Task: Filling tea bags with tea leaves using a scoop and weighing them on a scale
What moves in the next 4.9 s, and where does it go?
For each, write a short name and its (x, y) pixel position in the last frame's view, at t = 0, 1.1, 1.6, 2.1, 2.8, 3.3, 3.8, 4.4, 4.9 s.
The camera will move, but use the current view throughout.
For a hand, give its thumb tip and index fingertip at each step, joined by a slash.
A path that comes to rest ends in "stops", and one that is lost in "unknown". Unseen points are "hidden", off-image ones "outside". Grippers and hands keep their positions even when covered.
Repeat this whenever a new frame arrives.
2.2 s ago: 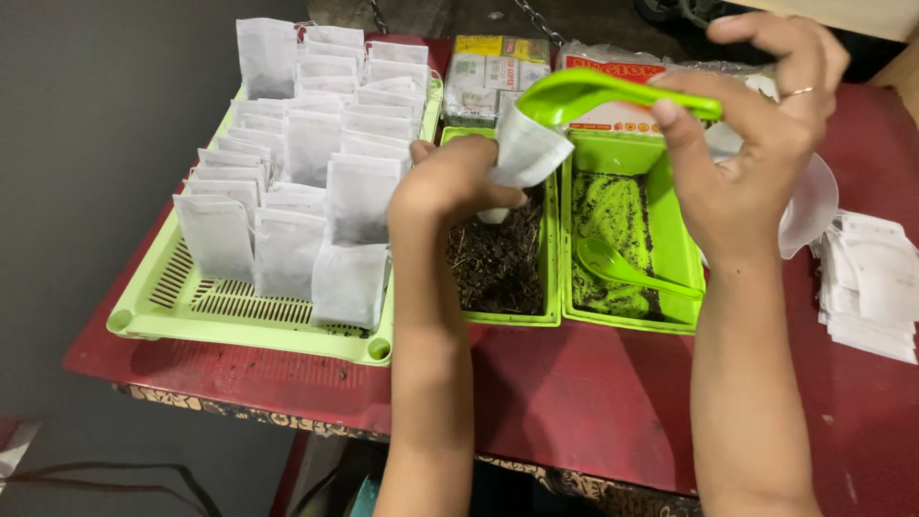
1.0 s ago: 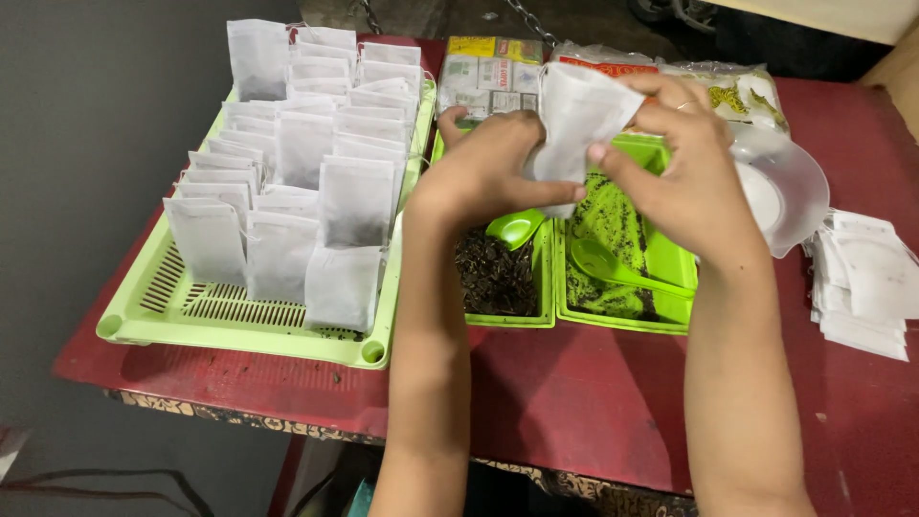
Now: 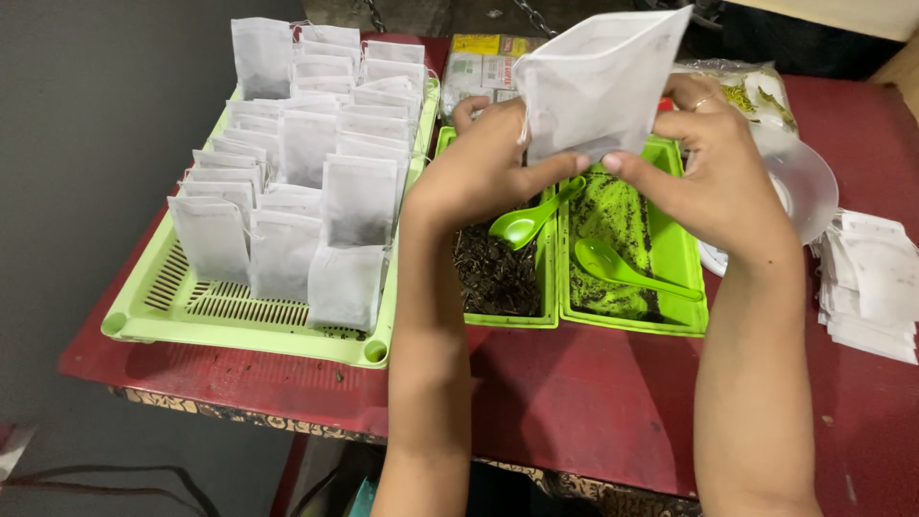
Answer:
white drawstring tea bag: (596, 90) (597, 98) (612, 121) (630, 162) (618, 159) (584, 165) (584, 172) (587, 172) (558, 174)
left hand: (584, 163)/(573, 144) (564, 171)/(562, 160) (596, 198)/(600, 131) (583, 178)/(589, 164) (592, 164)/(562, 152) (566, 135)/(559, 133) (548, 98)/(547, 111) (593, 164)/(585, 147) (556, 142)/(552, 145)
right hand: (603, 153)/(606, 139) (601, 165)/(602, 149) (603, 145)/(604, 130) (601, 163)/(604, 145) (605, 147)/(623, 142) (655, 102)/(603, 113) (602, 157)/(610, 138) (608, 147)/(600, 133) (589, 159)/(590, 118)

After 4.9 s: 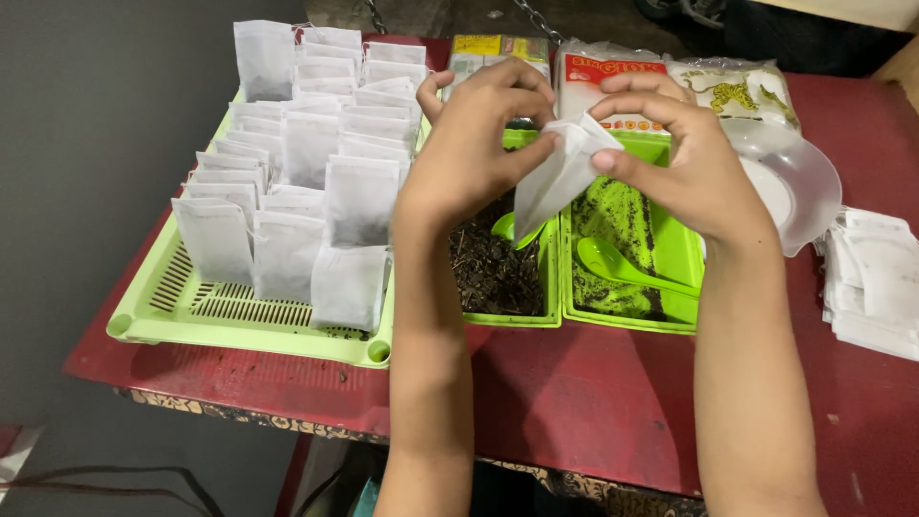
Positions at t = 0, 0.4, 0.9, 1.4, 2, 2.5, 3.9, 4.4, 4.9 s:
green plastic scoop: (515, 228) (515, 228) (515, 228) (505, 216) (500, 198) (509, 217) (615, 108) (601, 90) (520, 209)
white drawstring tea bag: (560, 172) (550, 161) (506, 152) (504, 148) (502, 149) (504, 151) (529, 159) (492, 145) (487, 146)
left hand: (558, 140)/(554, 144) (573, 178)/(561, 118) (489, 192)/(478, 186) (487, 189)/(475, 171) (482, 188)/(474, 172) (479, 188)/(477, 173) (511, 201)/(498, 188) (479, 189)/(463, 184) (477, 187)/(460, 175)
right hand: (592, 158)/(592, 116) (590, 138)/(590, 127) (559, 174)/(569, 140) (525, 200)/(532, 189) (527, 205)/(531, 201) (533, 209)/(531, 203) (678, 78)/(660, 82) (651, 72)/(651, 70) (537, 192)/(542, 190)

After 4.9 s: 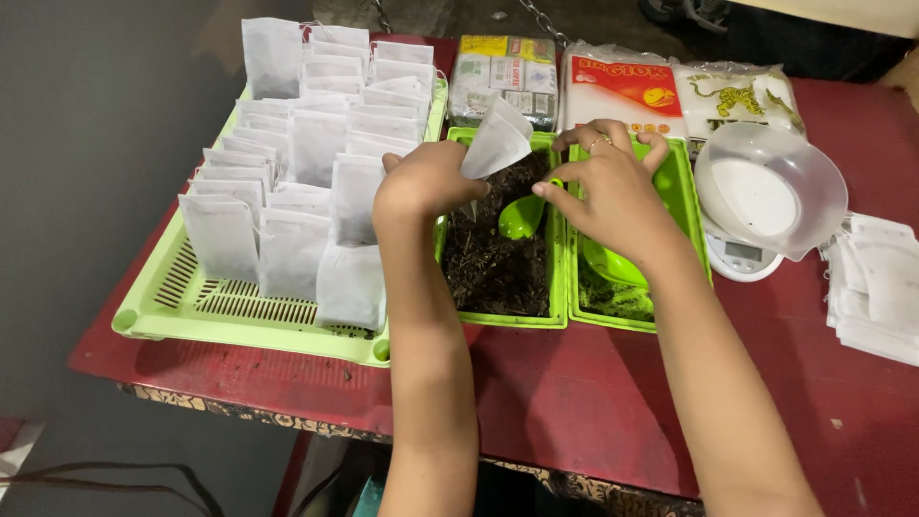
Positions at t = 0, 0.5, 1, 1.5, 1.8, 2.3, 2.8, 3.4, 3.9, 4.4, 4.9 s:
green plastic scoop: (528, 210) (546, 193) (625, 142) (647, 113) (659, 94) (548, 192) (545, 223) stops
white drawstring tea bag: (494, 146) (506, 148) (505, 158) (536, 164) (542, 153) (516, 136) (563, 121) (605, 145) (622, 122) (649, 105) (606, 115)
left hand: (484, 187)/(466, 176) (489, 189)/(480, 173) (473, 194)/(470, 186) (504, 197)/(505, 199) (545, 197)/(521, 185) (511, 175)/(497, 170) (547, 167)/(531, 143) (591, 204)/(576, 156) (604, 174)/(601, 141) (607, 180)/(613, 144) (611, 184)/(600, 153)
right hand: (544, 193)/(549, 192) (565, 161)/(568, 175) (688, 83)/(675, 98) (695, 72)/(681, 77) (705, 103)/(682, 84) (556, 163)/(567, 161) (556, 169)/(566, 122) (644, 138)/(653, 149) (615, 148)/(614, 131) (634, 143)/(632, 122) (609, 149)/(615, 148)

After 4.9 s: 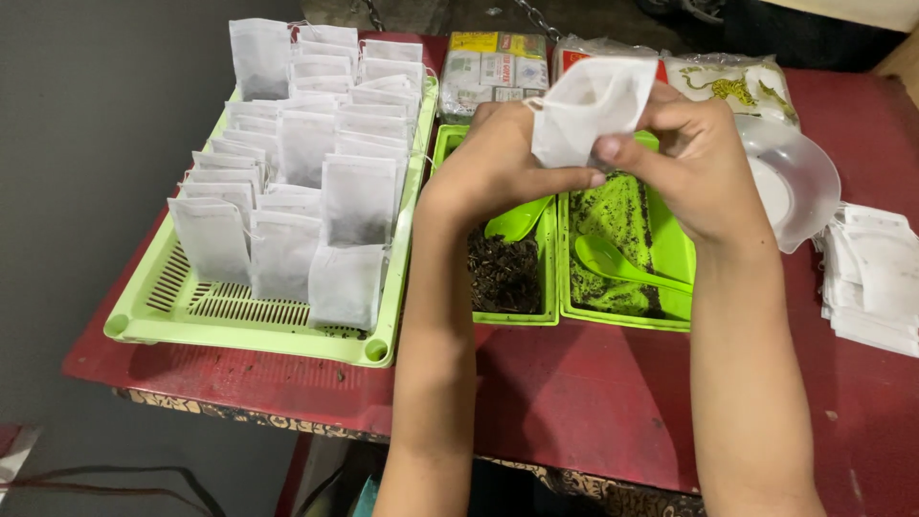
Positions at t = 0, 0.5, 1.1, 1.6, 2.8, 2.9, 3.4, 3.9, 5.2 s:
white drawstring tea bag: (590, 112) (605, 76) (625, 85) (599, 100) (679, 95) (678, 103) (672, 102) (671, 103) (655, 84)
left hand: (597, 181)/(587, 150) (599, 156)/(578, 148) (570, 162)/(563, 163) (585, 164)/(560, 153) (622, 175)/(590, 170) (617, 180)/(600, 164) (626, 175)/(606, 154) (624, 177)/(597, 158) (616, 118)/(599, 136)
right hand: (593, 145)/(600, 144) (603, 133)/(604, 125) (594, 149)/(591, 124) (603, 139)/(596, 130) (630, 131)/(639, 92) (623, 138)/(631, 85) (619, 146)/(623, 96) (621, 145)/(624, 99) (629, 120)/(636, 108)

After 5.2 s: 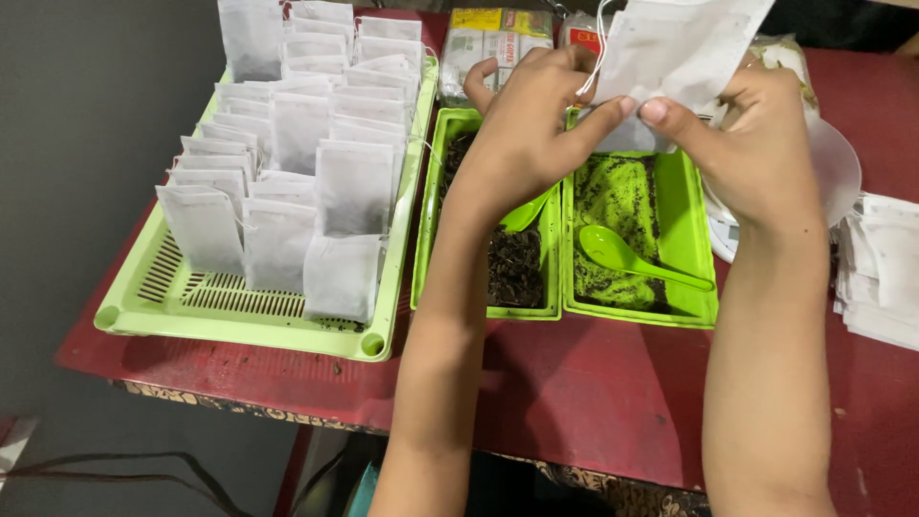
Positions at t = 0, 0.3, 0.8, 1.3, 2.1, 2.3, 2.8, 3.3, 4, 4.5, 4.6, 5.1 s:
white drawstring tea bag: (672, 65) (683, 72) (744, 70) (834, 112) (795, 129) (795, 130) (798, 130) (821, 136) (664, 41) (352, 61) (324, 83) (267, 132)
left hand: (628, 103)/(608, 122) (632, 100)/(612, 120) (690, 90)/(666, 100) (758, 120)/(775, 118) (787, 78)/(750, 69) (786, 73)/(755, 79) (797, 94)/(762, 94) (787, 122)/(784, 115) (635, 34)/(630, 15) (343, 75)/(328, 65) (316, 90)/(301, 93) (255, 136)/(235, 143)
right hand: (642, 105)/(649, 91) (656, 99)/(663, 97) (740, 95)/(748, 79) (846, 135)/(853, 127) (883, 131)/(884, 124) (867, 135)/(865, 128) (839, 135)/(842, 124) (843, 136)/(858, 126) (672, 62)/(671, 43) (386, 76)/(409, 88) (355, 88)/(385, 105) (306, 137)/(328, 155)

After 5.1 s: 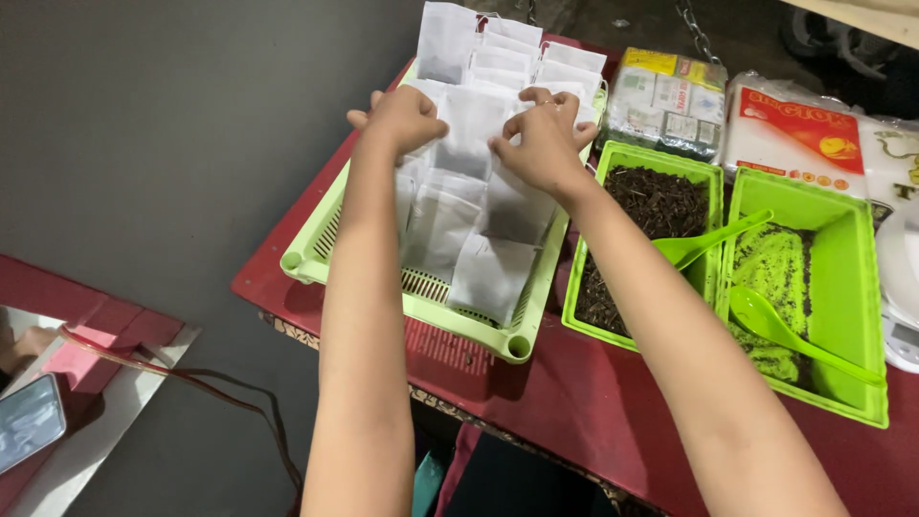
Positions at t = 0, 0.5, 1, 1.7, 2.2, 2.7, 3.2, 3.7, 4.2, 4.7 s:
white drawstring tea bag: (472, 132) (476, 126) (521, 145) stops
white drawstring tea bag: hidden hidden hidden hidden outside outside outside outside (875, 181) (870, 209)
left hand: (439, 130)/(425, 134) (445, 147)/(443, 78) (536, 119)/(532, 53) outside outside outside outside outside (876, 141)/(872, 134) (795, 155)/(789, 152)
right hand: (491, 142)/(505, 161) (481, 152)/(483, 160) (565, 133)/(563, 132) outside outside outside outside outside (905, 159)/outside (886, 175)/(906, 170)

